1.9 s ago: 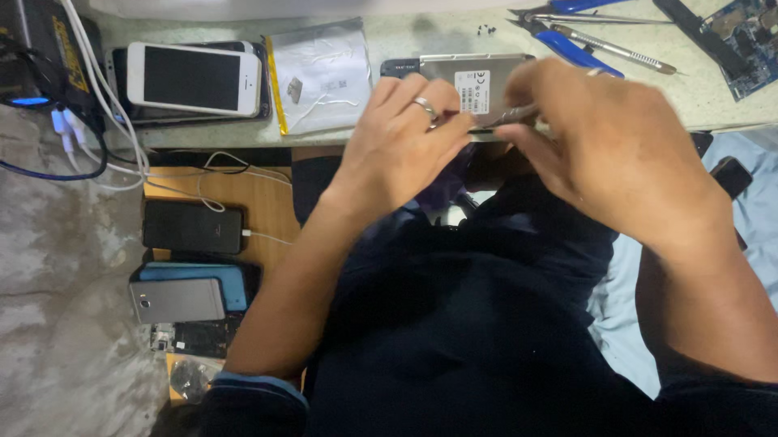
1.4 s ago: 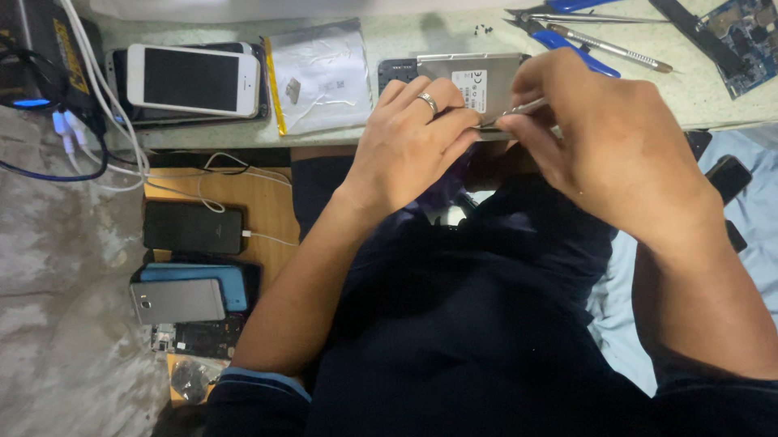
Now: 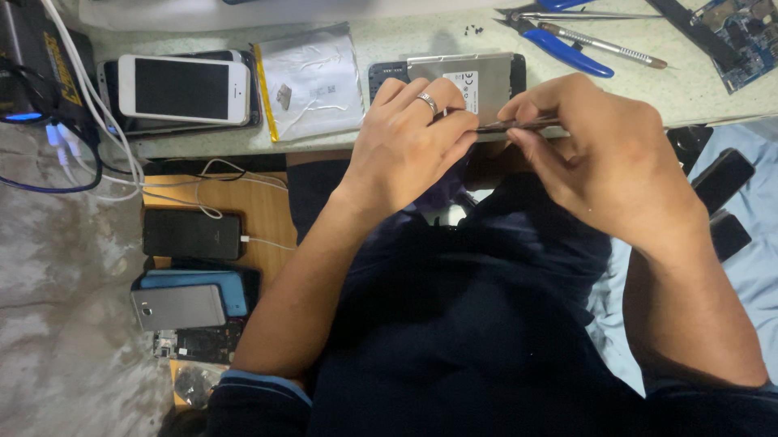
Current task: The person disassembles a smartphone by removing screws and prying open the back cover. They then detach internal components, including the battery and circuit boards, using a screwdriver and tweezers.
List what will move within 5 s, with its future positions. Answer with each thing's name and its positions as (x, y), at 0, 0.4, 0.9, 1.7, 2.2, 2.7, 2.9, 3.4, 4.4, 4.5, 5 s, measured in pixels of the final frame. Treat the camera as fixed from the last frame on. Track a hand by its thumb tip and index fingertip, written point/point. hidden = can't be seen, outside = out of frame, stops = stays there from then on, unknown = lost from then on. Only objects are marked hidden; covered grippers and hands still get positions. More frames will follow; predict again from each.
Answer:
silver precision screwdriver with red cap: (537, 123) (509, 118) (519, 125) (592, 108) (559, 118) (452, 132) (447, 134) (604, 82) (588, 120) (583, 121) (581, 120)
dark opened smartphone with blue sticker: (447, 95) (450, 94) (449, 95) (453, 94) (453, 94) (434, 102) (435, 103) (445, 104) (463, 95) (461, 96) (452, 99)
left hand: (473, 141)/(471, 128) (470, 139)/(472, 123) (472, 134)/(467, 126) (469, 18)/(472, 4) (413, 98)/(423, 63) (408, 155)/(405, 80) (408, 156)/(406, 75) (426, 162)/(416, 66) (459, 151)/(468, 50) (455, 149)/(467, 53) (448, 140)/(454, 51)
right hand: (513, 132)/(534, 111) (492, 139)/(518, 108) (493, 134)/(507, 113) (575, 107)/(620, 95) (542, 114)/(577, 98) (439, 134)/(464, 112) (429, 136)/(455, 119) (596, 86)/(637, 67) (582, 112)/(607, 114) (576, 114)/(601, 117) (578, 109)/(606, 113)

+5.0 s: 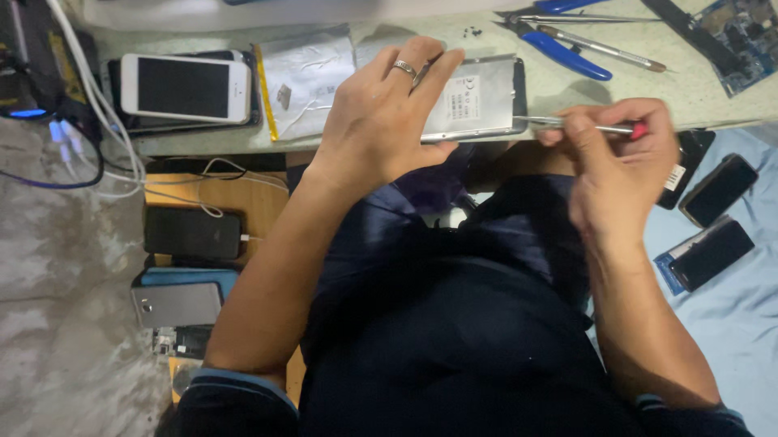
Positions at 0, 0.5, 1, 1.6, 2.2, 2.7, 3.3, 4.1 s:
silver precision screwdriver with red cap: (581, 124) (507, 140) (474, 144) (454, 138) (434, 132) (439, 131) (433, 139) hidden
dark opened smartphone with blue sticker: (452, 101) (449, 103) (447, 104) (438, 100) (432, 106) (431, 105) (440, 105) (482, 113)
silver metal plate with white label: (462, 98) (462, 100) (461, 101) (458, 80) (439, 101) (438, 101) (457, 95) (487, 98)
left hand: (448, 141)/(455, 53) (443, 147)/(445, 43) (442, 145)/(443, 44) (446, 142)/(438, 40) (445, 148)/(437, 38) (449, 154)/(433, 39) (447, 149)/(436, 50) (451, 124)/(447, 106)
right hand: (579, 113)/(607, 118) (499, 142)/(527, 127) (476, 152)/(477, 138) (443, 145)/(428, 126) (433, 146)/(430, 106) (437, 151)/(433, 106) (438, 154)/(427, 121) (505, 114)/(509, 109)

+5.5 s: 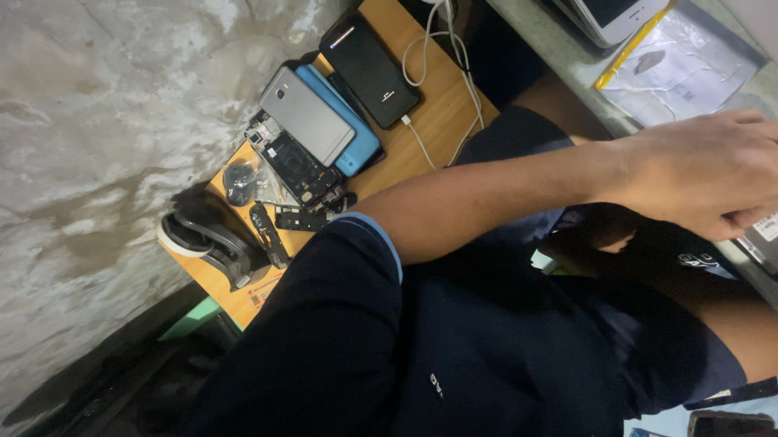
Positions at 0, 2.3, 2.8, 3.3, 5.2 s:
dark opened smartphone with blue sticker: (759, 240) (745, 223) stops
left hand: (725, 217)/(721, 210) outside outside outside (733, 126)/(758, 97)
right hand: (741, 295)/(745, 294) outside outside outside outside

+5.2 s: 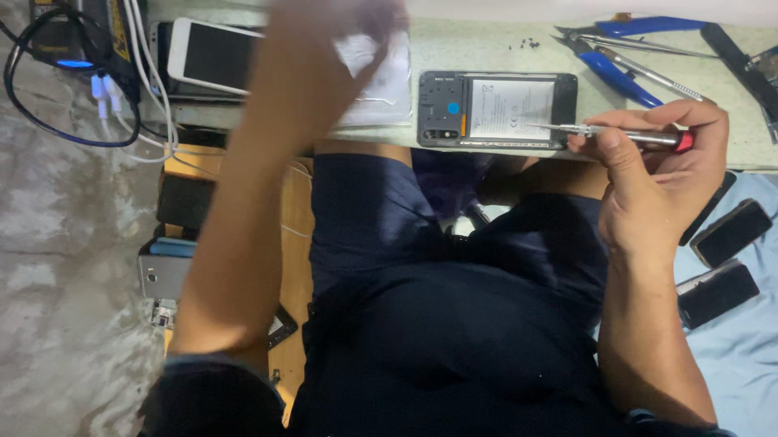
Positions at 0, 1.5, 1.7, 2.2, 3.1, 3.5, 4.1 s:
silver precision screwdriver with red cap: (613, 132) (538, 151) (534, 154) (534, 150) (551, 76) (561, 87) (689, 123)
left hand: (396, 75)/(385, 50) (432, 149)/(447, 74) (430, 148)/(446, 80) (428, 142)/(443, 80) (461, 105)/(452, 83) (482, 87)/(472, 84) (545, 39)/(533, 37)
right hand: (603, 128)/(649, 123) (539, 153)/(562, 149) (536, 155)/(558, 151) (531, 156)/(559, 159) (533, 83)/(578, 59) (554, 90)/(599, 75) (678, 127)/(733, 129)

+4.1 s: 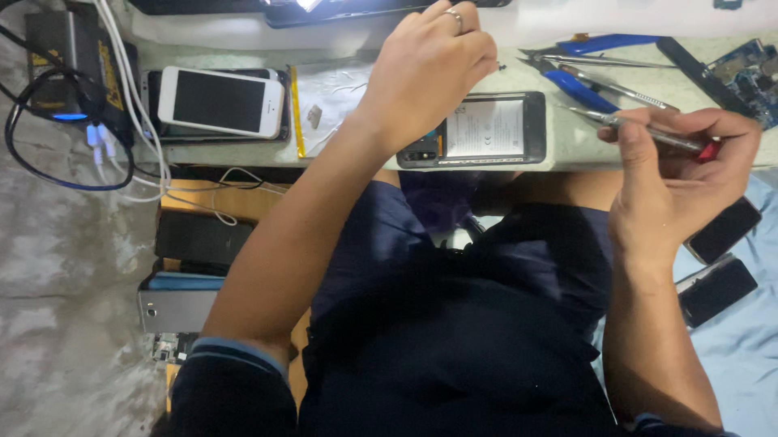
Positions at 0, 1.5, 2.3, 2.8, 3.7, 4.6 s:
silver precision screwdriver with red cap: (639, 129) (523, 99) (567, 176) (564, 168) (562, 174) (541, 141)
dark opened smartphone with blue sticker: (472, 129) (455, 140) (450, 175) (453, 187) (451, 189) (448, 192)
left hand: (497, 63)/(486, 62) (452, 174)/(469, 171) (431, 198)/(449, 176) (450, 212)/(445, 187) (448, 212)/(441, 191) (446, 214)/(448, 193)
right hand: (630, 133)/(679, 131) (516, 94)/(542, 82) (571, 172)/(600, 167) (561, 166)/(596, 161) (553, 169)/(595, 160) (533, 138)/(572, 118)

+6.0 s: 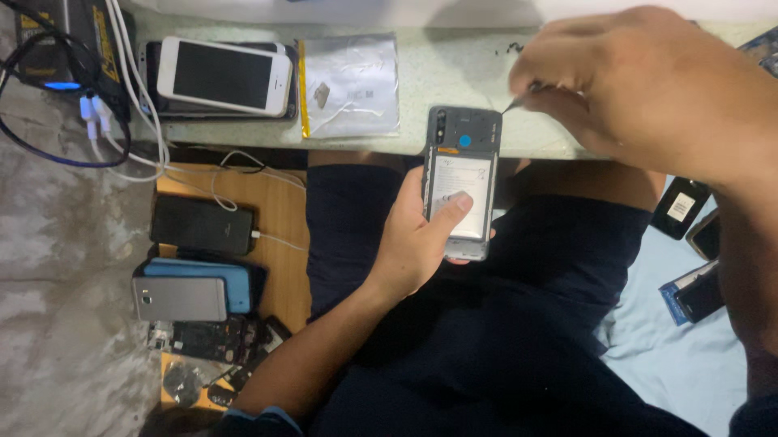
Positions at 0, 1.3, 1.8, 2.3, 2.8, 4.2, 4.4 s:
silver precision screwdriver with red cap: (537, 91) (554, 80) (607, 99) (567, 109) (578, 103) (451, 99) (447, 100)
left hand: (463, 197)/(459, 171) (462, 189)/(424, 115) (462, 190)/(424, 113) (463, 190)/(426, 114) stops
right hand: (521, 105)/(537, 77) (534, 108)/(543, 55) (593, 100)/(613, 92) (558, 119)/(557, 92) (570, 109)/(560, 91) (449, 102)/(454, 84) (448, 96)/(455, 79)

